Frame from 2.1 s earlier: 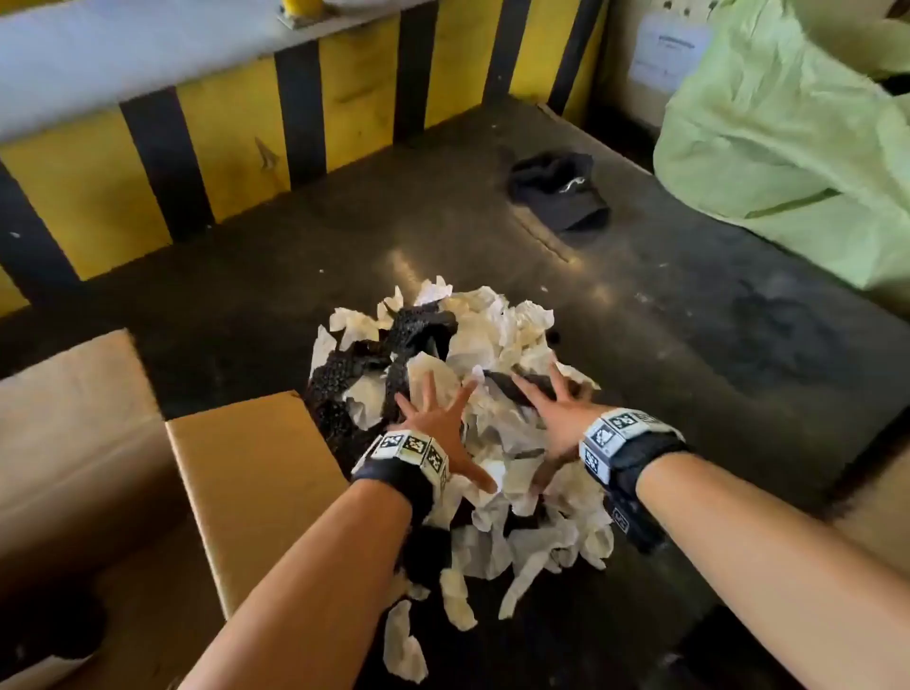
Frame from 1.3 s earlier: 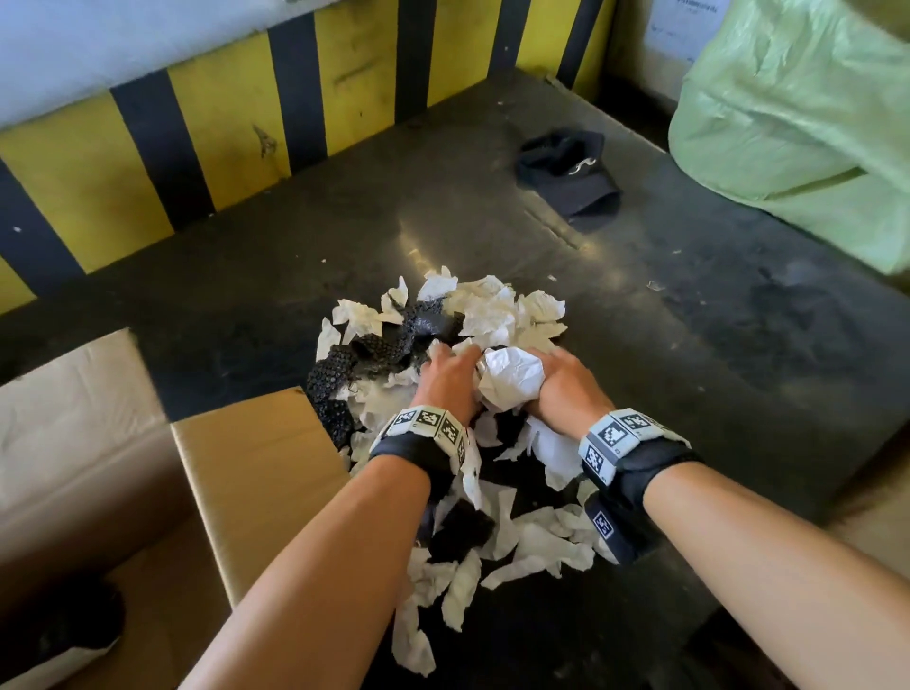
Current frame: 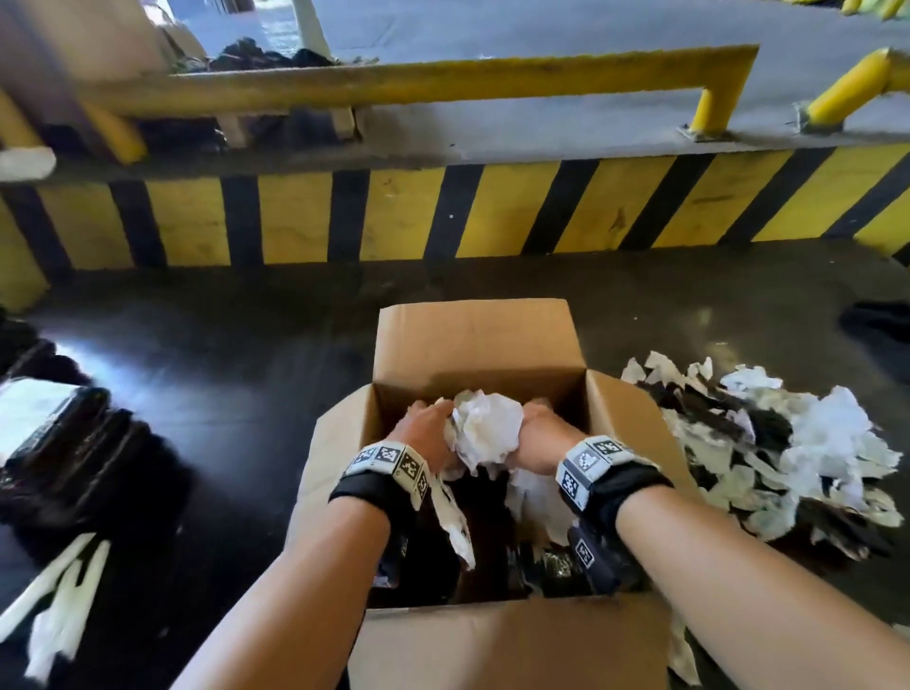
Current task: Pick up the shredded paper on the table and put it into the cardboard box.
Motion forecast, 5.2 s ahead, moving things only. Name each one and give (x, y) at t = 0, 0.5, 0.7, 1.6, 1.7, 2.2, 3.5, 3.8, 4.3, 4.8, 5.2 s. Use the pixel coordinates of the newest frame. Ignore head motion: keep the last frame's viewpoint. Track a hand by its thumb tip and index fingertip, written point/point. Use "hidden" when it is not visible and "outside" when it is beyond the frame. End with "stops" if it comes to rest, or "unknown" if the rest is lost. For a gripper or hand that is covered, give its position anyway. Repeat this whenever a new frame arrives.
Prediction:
bunch of shredded paper: (483, 431) (480, 480) (474, 486) (447, 471) (447, 471) (447, 471) (447, 471) hidden hidden hidden hidden
bunch of black and white shredded paper: (754, 405) (754, 405) (754, 405) (754, 405) (754, 405) (754, 405) (809, 367) (699, 336) (464, 431) (471, 480) (469, 501)
left hand: (462, 466)/(451, 410) (459, 498)/(463, 444) (461, 495)/(462, 450) (745, 448)/(708, 416) (804, 448)/(760, 405) (782, 457)/(724, 376) (802, 390)/(786, 359) (708, 366)/(683, 332) (460, 457)/(439, 406) (467, 515)/(435, 426) (446, 544)/(439, 452)
right hand: (499, 457)/(496, 431) (503, 496)/(507, 475) (494, 491)/(490, 475) (863, 480)/(837, 428) (894, 493)/(873, 420) (853, 511)/(816, 408) (882, 411)/(885, 395) (751, 386)/(737, 349) (497, 489)/(483, 443) (484, 528)/(461, 443) (496, 561)/(465, 468)

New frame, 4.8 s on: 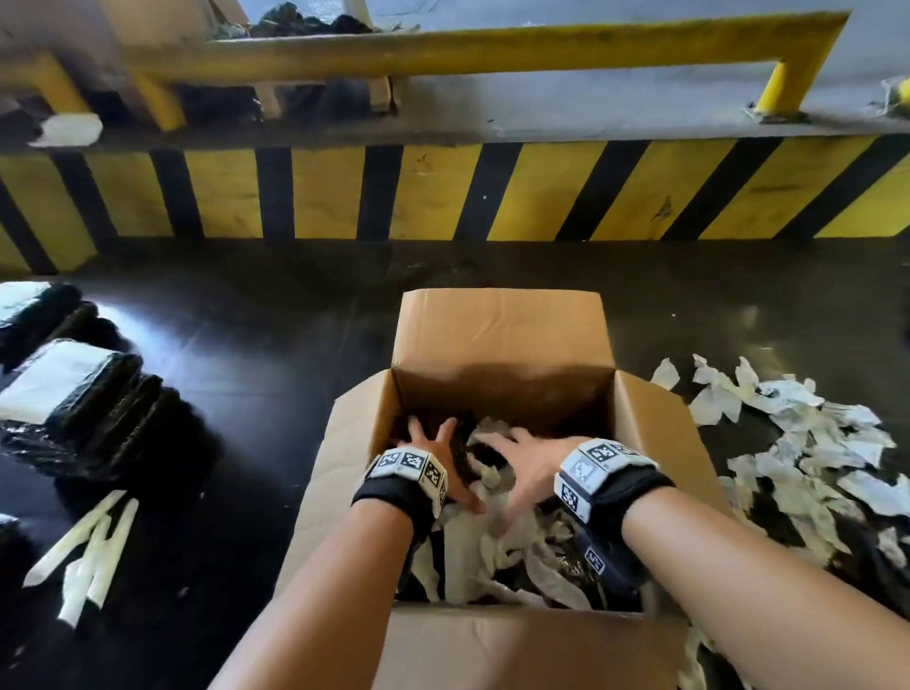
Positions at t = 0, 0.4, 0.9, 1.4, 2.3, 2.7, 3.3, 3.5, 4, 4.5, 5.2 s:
bunch of black and white shredded paper: (483, 477) (481, 494) (494, 500) (531, 505) hidden hidden hidden hidden hidden hidden hidden
bunch of shredded paper: hidden hidden hidden hidden (849, 624) (811, 587) (874, 547) outside (734, 386) (491, 434) (484, 476)
left hand: (478, 511)/(451, 417) (454, 537)/(454, 443) (471, 518)/(460, 433) (550, 453)/(514, 413) (832, 661)/(781, 519) (812, 651)/(783, 543) (847, 574)/(849, 551) (891, 532)/(890, 497) (704, 414)/(700, 379) (479, 455)/(475, 418) (485, 529)/(461, 437)
right hand: (493, 528)/(477, 437) (504, 558)/(480, 460) (525, 532)/(526, 504) (580, 435)/(575, 412) outside (874, 686)/(831, 564) outside/(907, 587) outside (736, 427)/(755, 391) (502, 459)/(510, 425) (502, 518)/(490, 432)

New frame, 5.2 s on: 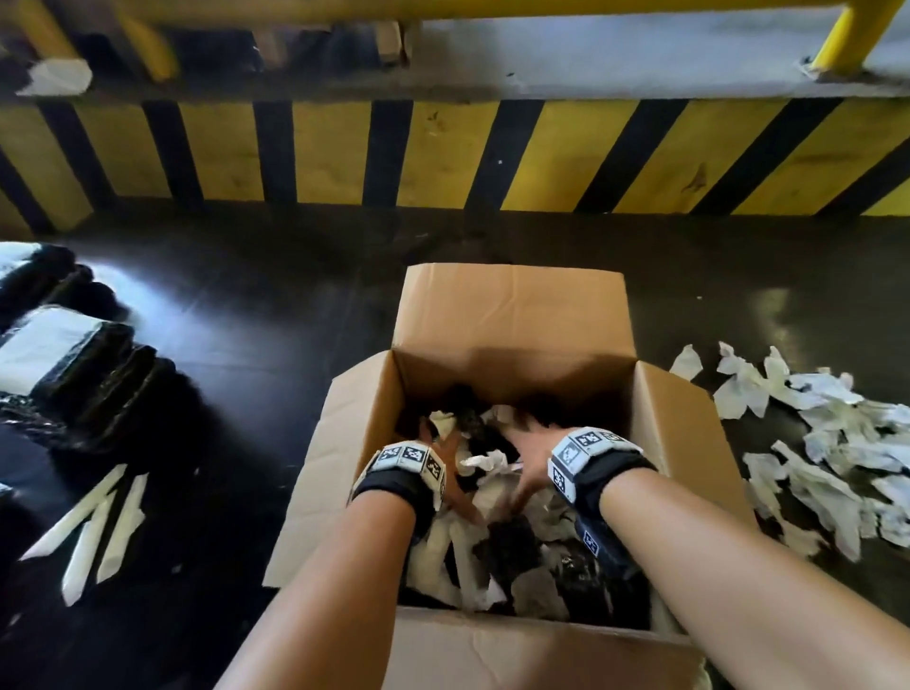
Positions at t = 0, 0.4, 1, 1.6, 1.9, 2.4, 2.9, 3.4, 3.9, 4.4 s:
bunch of shredded paper: (488, 467) (505, 471) (593, 494) hidden hidden hidden hidden hidden hidden hidden
bunch of white shredded paper: (818, 420) (818, 420) (818, 420) (818, 420) (818, 420) (798, 422) (861, 474) (909, 498) (849, 492) (861, 497)
left hand: (487, 526)/(465, 424) (455, 504)/(455, 409) (646, 431)/(620, 361) (850, 462)/(826, 358) (801, 445)/(786, 358) (760, 402)/(763, 393) (821, 446)/(811, 443) (885, 507)/(845, 435) (838, 533)/(831, 457) (833, 488)/(825, 482)
right hand: (504, 512)/(496, 420) (519, 489)/(538, 479) (735, 424)/(725, 377) outside (866, 474)/(849, 380) (840, 443)/(818, 419) outside outside (876, 547)/(867, 463) (887, 524)/(880, 502)

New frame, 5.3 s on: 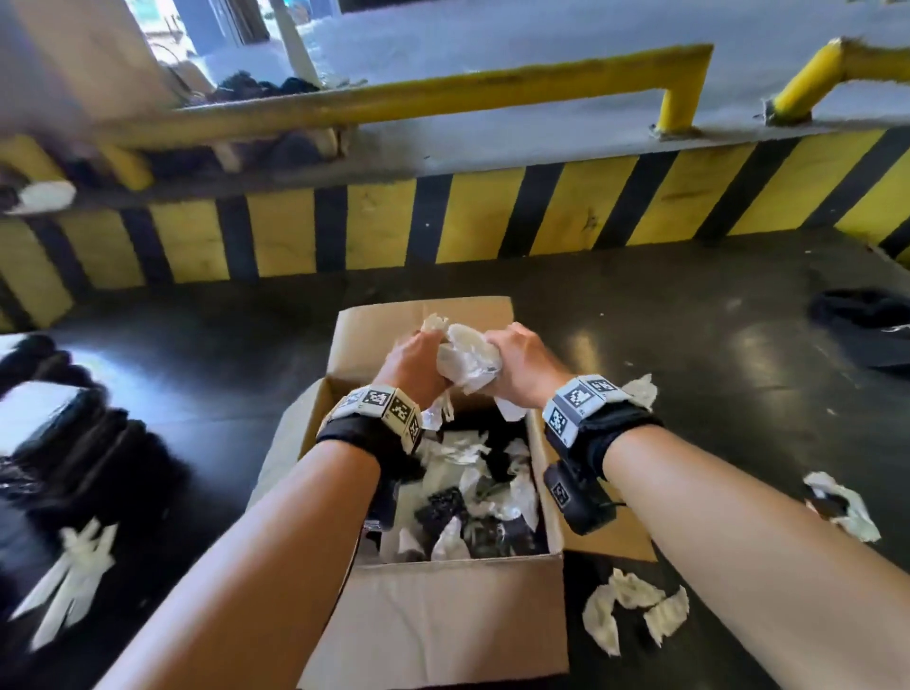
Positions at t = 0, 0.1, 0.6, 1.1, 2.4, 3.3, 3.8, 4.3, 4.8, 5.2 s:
bunch of white shredded paper: (465, 356) (434, 372) (417, 449) (426, 458) (461, 462) hidden hidden hidden hidden hidden
crumpled white paper scraps: (793, 634) (793, 634) (793, 634) (793, 634) (793, 634) (793, 634) (760, 588) (750, 603) (792, 530) (616, 389)
white paper scrap: (665, 615) (665, 615) hidden hidden hidden hidden (672, 590) (647, 585) (742, 490) (558, 345)
left hand: (454, 379)/(447, 346) (424, 394)/(416, 363) (414, 466)/(400, 416) (402, 478)/(404, 444) (760, 667)/(735, 549) (711, 594)/(651, 504) (712, 604)/(665, 519) (647, 599)/(639, 589) (740, 491)/(729, 484) (551, 352)/(540, 342)
right hand: (464, 392)/(479, 367) (440, 404)/(452, 377) (426, 467)/(433, 426) (432, 465)/(457, 461) outside/(836, 552) (794, 648)/(779, 523) (784, 619)/(759, 543) (794, 612)/(782, 609) (826, 541)/(822, 549) (641, 402)/(652, 403)

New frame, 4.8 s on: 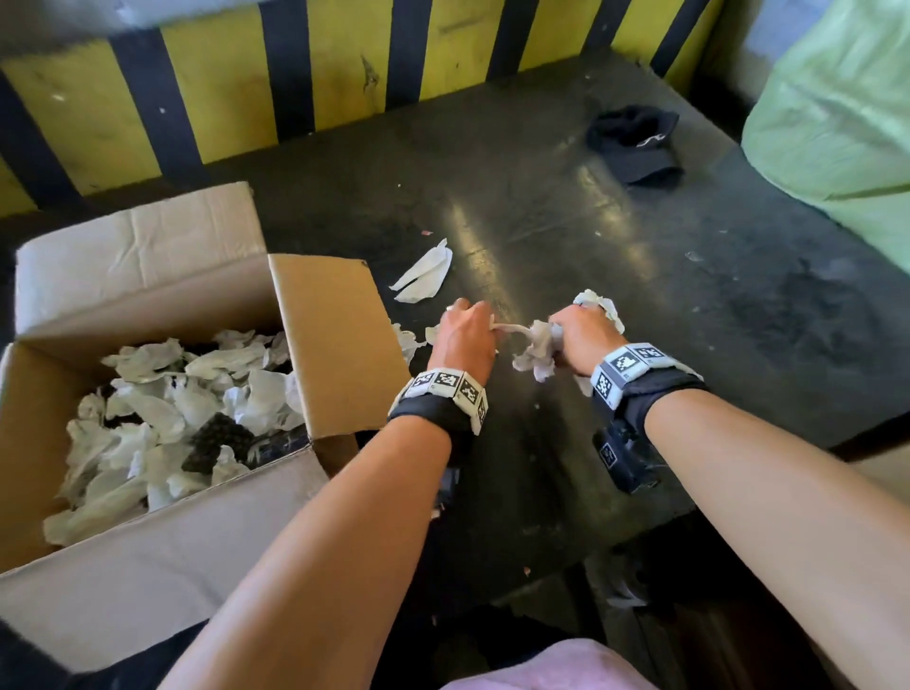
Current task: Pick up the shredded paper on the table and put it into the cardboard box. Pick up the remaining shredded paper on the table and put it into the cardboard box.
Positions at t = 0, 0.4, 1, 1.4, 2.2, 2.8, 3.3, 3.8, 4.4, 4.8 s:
crumpled white paper scraps: (540, 349) (334, 259) (225, 387) (220, 370) hidden hidden hidden hidden hidden hidden
white paper scrap: (500, 327) (262, 225) (143, 410) (165, 411) hidden hidden hidden hidden hidden hidden
left hand: (493, 329)/(488, 325) (242, 234)/(233, 225) (149, 431)/(126, 393) (146, 438)/(144, 427) unknown
right hand: (565, 349)/(560, 357) (357, 267)/(356, 265) (227, 384)/(213, 368) (221, 425)/(243, 414) unknown

